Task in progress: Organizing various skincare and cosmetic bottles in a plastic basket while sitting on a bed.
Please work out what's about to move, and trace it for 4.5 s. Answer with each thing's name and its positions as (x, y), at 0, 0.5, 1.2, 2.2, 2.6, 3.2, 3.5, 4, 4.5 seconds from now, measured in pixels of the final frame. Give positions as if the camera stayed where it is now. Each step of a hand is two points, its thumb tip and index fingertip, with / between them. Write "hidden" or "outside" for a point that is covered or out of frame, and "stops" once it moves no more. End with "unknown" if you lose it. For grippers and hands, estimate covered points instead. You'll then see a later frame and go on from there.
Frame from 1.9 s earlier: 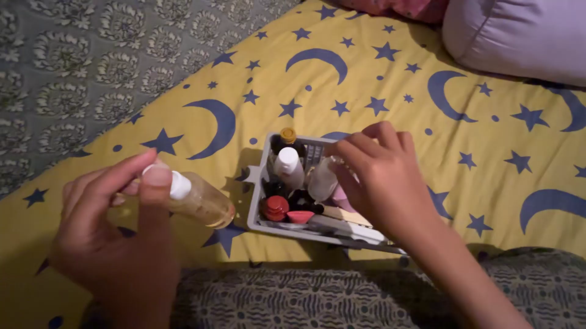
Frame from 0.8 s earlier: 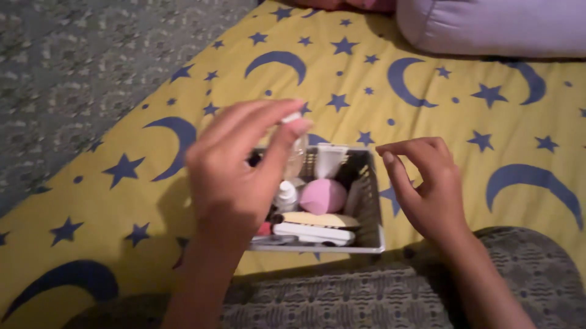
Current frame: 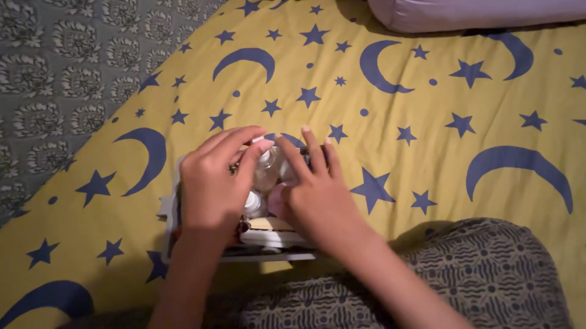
clear spray bottle with yellowish liquid: (266, 167) (258, 169) (266, 174) (275, 188) (274, 184) (268, 175) stops
pink roller-ball massager: (282, 200) (318, 178) (341, 159) (338, 163) (333, 164) (288, 187) (280, 200) (276, 206) (266, 217)
left hand: (263, 142)/(259, 128) (251, 148)/(247, 135) (260, 145)/(255, 131) (274, 180)/(271, 164) (273, 177)/(270, 163) (266, 195)/(251, 147) (227, 214)/(216, 206) (174, 225)/(162, 221) (215, 264)/(186, 244)
right hand: (281, 205)/(295, 195) (349, 155)/(344, 155) (376, 138)/(365, 139) (371, 140)/(360, 143) (366, 145)/(355, 147) (298, 190)/(304, 177) (292, 209)/(290, 195) (293, 206)/(297, 194) (297, 206)/(289, 183)

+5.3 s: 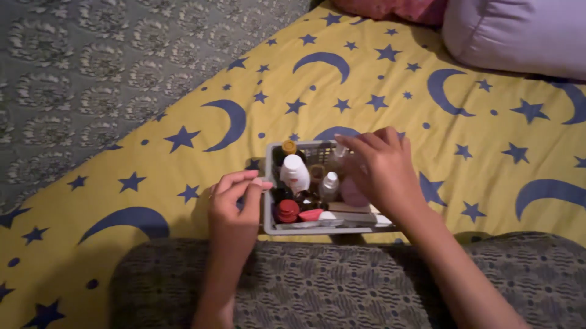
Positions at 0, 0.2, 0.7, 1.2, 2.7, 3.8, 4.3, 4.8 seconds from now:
white squeeze tube with orange cap: (368, 155) (368, 155) (368, 155) (368, 155) (368, 155) (393, 149) (361, 161) (273, 188)
tall black bottle: (281, 193) (281, 193) (281, 193) hidden hidden (274, 189) (282, 186) (212, 173)
left hand: (256, 184)/(265, 181) (250, 182)/(261, 181) (250, 180)/(260, 181) (248, 181)/(257, 181) (287, 185)/(278, 178) (280, 195)/(268, 182) (274, 174)/(256, 172) (153, 167)/(176, 161)
right hand: (346, 166)/(341, 141) (347, 157)/(345, 142) (350, 154)/(341, 137) (297, 199)/(290, 185) (392, 166)/(393, 142) (420, 151)/(418, 148) (380, 167)/(387, 158) (289, 192)/(292, 181)

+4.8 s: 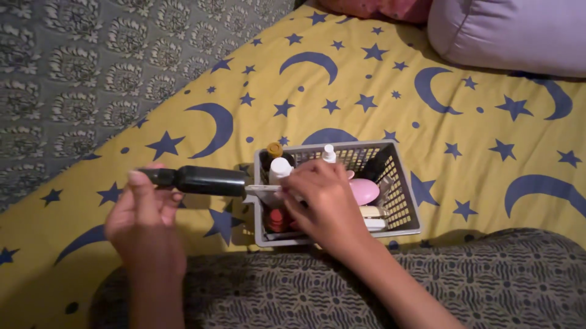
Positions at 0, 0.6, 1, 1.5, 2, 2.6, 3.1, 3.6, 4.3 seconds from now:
pink roller-ball massager: (362, 191) (362, 191) (362, 191) (362, 191) (358, 197) (383, 174) (357, 220) (273, 202) (239, 196)
white squeeze tube with orange cap: (266, 194) (272, 203) (276, 209) (279, 203) (281, 198) stops
tall black bottle: (200, 180) (363, 168) (372, 164) (363, 170) (385, 178) (385, 178) (385, 178) (379, 182) (358, 195)
left hand: (135, 175)/(160, 168) (348, 170)/(339, 132) (294, 200)/(289, 191) (302, 205)/(295, 199) (312, 221)/(302, 213) (302, 214)/(295, 212) (371, 248)/(338, 184) (296, 212)/(246, 182) (225, 205)/(229, 185)
right hand: (283, 198)/(285, 186) (370, 186)/(375, 146) (376, 164)/(388, 143) (368, 161)/(365, 148) (363, 216)/(366, 192) (404, 173)/(393, 170) (376, 208)/(362, 205) (392, 179)/(394, 161) (379, 177)/(394, 163)

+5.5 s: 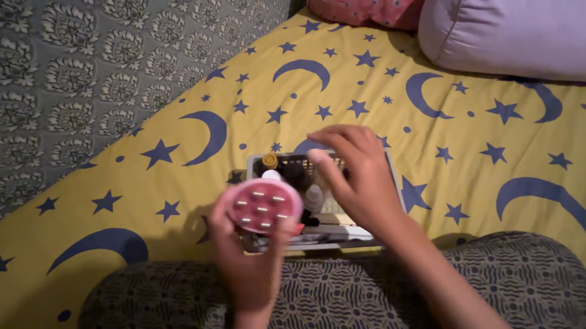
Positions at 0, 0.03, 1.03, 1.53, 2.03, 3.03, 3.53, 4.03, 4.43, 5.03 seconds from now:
pink roller-ball massager: (264, 207) (274, 208) (433, 159) (448, 156) (423, 161) (387, 186) (372, 196) (370, 188) (365, 192) (383, 188)
small black spray bottle with clear cap: (356, 171) (356, 171) (356, 171) (356, 171) (356, 171) (355, 155) (355, 142) (347, 161) (376, 150) (356, 175)
small white stick tube: hidden hidden hidden hidden (320, 161) (325, 148) (328, 140) (325, 159) (362, 147) (348, 170)
left hand: (288, 220)/(236, 191) (300, 223)/(244, 192) (375, 214)/(362, 206) (371, 205)/(366, 203) (316, 154)/(310, 137) (353, 158)/(344, 158) (347, 124)/(331, 117) (343, 145)/(323, 138) (379, 132)/(364, 126) (368, 160)/(352, 154)
right hand: (315, 158)/(313, 141) (321, 157)/(315, 142) (453, 158)/(436, 140) (462, 155)/(436, 135) (410, 175)/(412, 148) (383, 211)/(376, 171) (375, 202)/(371, 194) (357, 194)/(356, 185) (355, 197)/(364, 185) (351, 206)/(359, 166)

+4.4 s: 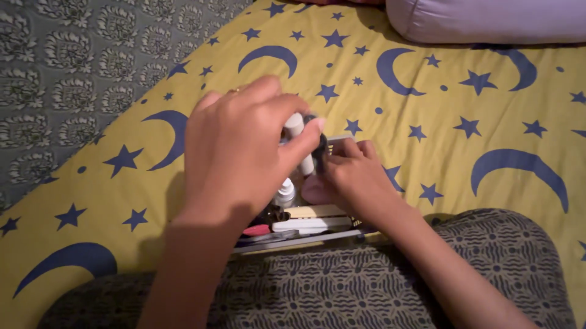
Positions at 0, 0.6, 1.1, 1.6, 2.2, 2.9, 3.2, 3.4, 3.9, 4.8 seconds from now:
tall black bottle: (266, 185) (266, 185) (266, 185) (266, 185) (266, 185) (264, 173) (260, 179) (262, 174) (252, 167) (327, 165)
small black spray bottle with clear cap: (317, 146) (310, 171) (330, 148) (325, 159) (313, 173) (304, 181) (302, 183) (298, 184) (295, 190) (298, 189)
small white stick tube: (300, 144) (294, 168) (252, 210) hidden hidden hidden hidden hidden hidden hidden
left hand: (316, 126)/(302, 121) (314, 156)/(298, 150) (264, 193)/(257, 165) (263, 192)/(260, 188) (270, 225)/(253, 207) (251, 220)/(239, 179) (241, 179)/(235, 150) (254, 158)/(249, 139) (254, 137)/(245, 122) (282, 146)/(267, 149)
right hand: (320, 190)/(329, 176) (312, 202)/(318, 158) (328, 166)/(342, 144) (326, 179)/(340, 155) (313, 195)/(327, 166) (305, 199)/(315, 172) (301, 201)/(313, 172) (298, 204)/(308, 177) (298, 209)/(304, 178) (333, 168)/(341, 153)

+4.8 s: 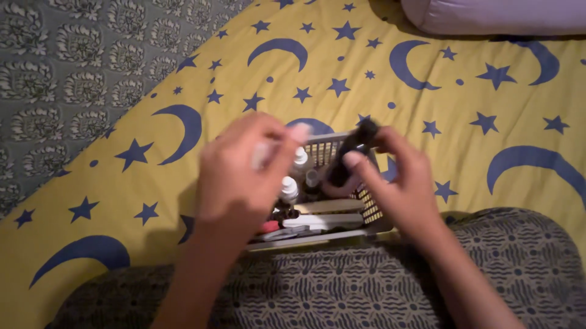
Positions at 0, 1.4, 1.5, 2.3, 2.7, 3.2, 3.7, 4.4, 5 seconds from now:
tall black bottle: (351, 153) (357, 150) (360, 147) (378, 154) (394, 151) (401, 149) (407, 148) (363, 152) (353, 156)
cream Samsung remote control: (328, 207) (328, 207) (328, 207) (328, 207) (339, 205) (350, 203) (361, 201) (287, 188) (260, 204)
left hand: (301, 135)/(286, 138) (218, 174)/(215, 175) (219, 176)/(220, 183) (316, 186)/(311, 186) (349, 204)/(348, 205) (345, 193)/(347, 197) (343, 202)/(344, 198) (238, 161)/(234, 142) (228, 188)/(223, 169)
right hand: (350, 159)/(358, 144) (352, 155)/(366, 139) (355, 153)/(370, 134) (382, 153)/(390, 116) (403, 149)/(414, 113) (405, 149)/(419, 113) (410, 149)/(426, 112) (355, 164)/(353, 136) (349, 169)/(348, 140)

